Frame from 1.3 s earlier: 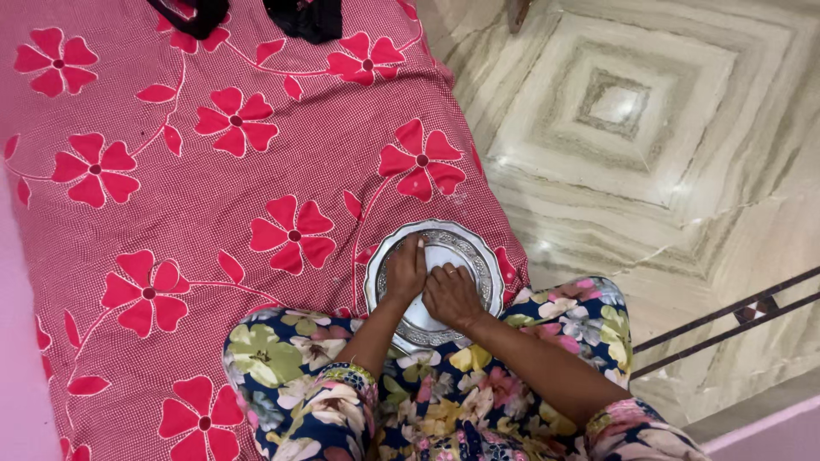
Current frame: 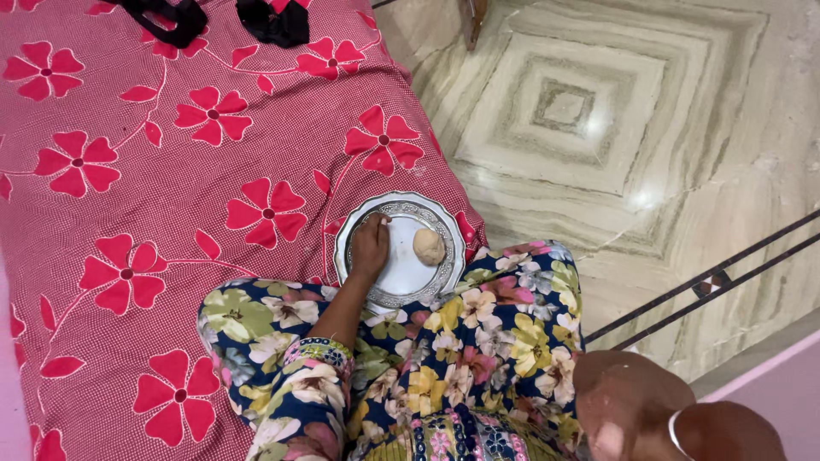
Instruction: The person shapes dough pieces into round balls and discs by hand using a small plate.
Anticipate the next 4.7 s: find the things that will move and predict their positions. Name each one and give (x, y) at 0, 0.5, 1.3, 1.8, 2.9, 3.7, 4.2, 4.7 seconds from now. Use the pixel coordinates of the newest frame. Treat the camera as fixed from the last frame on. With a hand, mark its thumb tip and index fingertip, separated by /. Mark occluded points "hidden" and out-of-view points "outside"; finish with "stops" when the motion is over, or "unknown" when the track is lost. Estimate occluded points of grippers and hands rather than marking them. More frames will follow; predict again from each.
small beige dough piece: hidden hidden (390, 243) (419, 267) hidden (401, 242) (372, 241) (395, 248)
round beige dough lump: (429, 247) (429, 247) (423, 244) hidden (411, 232) (425, 250) (400, 238) (404, 263)
left hand: (383, 222)/(387, 220) (386, 224)/(388, 220) (384, 230)/(388, 223) (403, 235)/(419, 238) (422, 245)/(421, 239) (389, 232)/(394, 226) (355, 210)/(366, 222) (381, 219)/(393, 229)
right hand: outside/(716, 458) outside/(731, 410) (416, 242)/(418, 226) (417, 233)/(410, 231) (476, 220)/(416, 247) (434, 277)/(422, 238) (399, 251)/(396, 229) (420, 247)/(409, 235)

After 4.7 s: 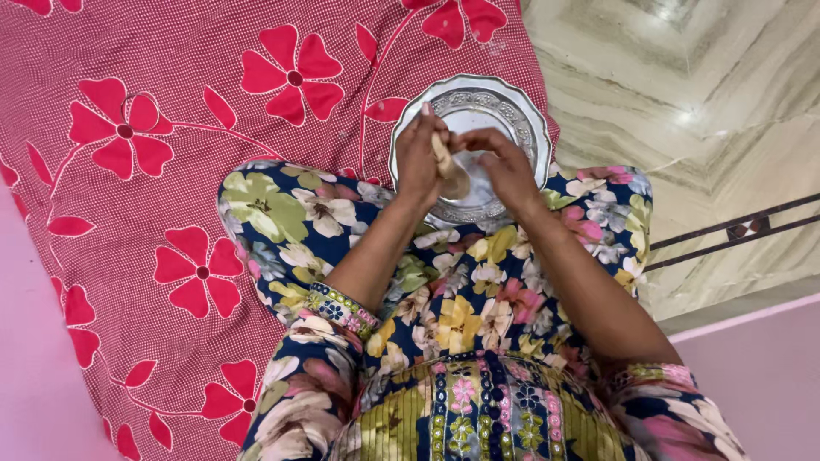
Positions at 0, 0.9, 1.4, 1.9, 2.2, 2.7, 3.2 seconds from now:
small beige dough piece: (441, 154) (469, 169) (485, 178) hidden hidden hidden hidden
left hand: (429, 109)/(443, 125) (524, 177)/(523, 148) (482, 129)/(495, 143) (528, 169)/(541, 132) (523, 181)/(527, 146) (500, 145)/(490, 169) (489, 168)/(506, 123)
right hand: (474, 157)/(461, 136) (566, 127)/(482, 128) (553, 130)/(504, 142) (510, 161)/(492, 161) (554, 139)/(495, 135) (509, 171)/(480, 170) (493, 187)/(504, 133)

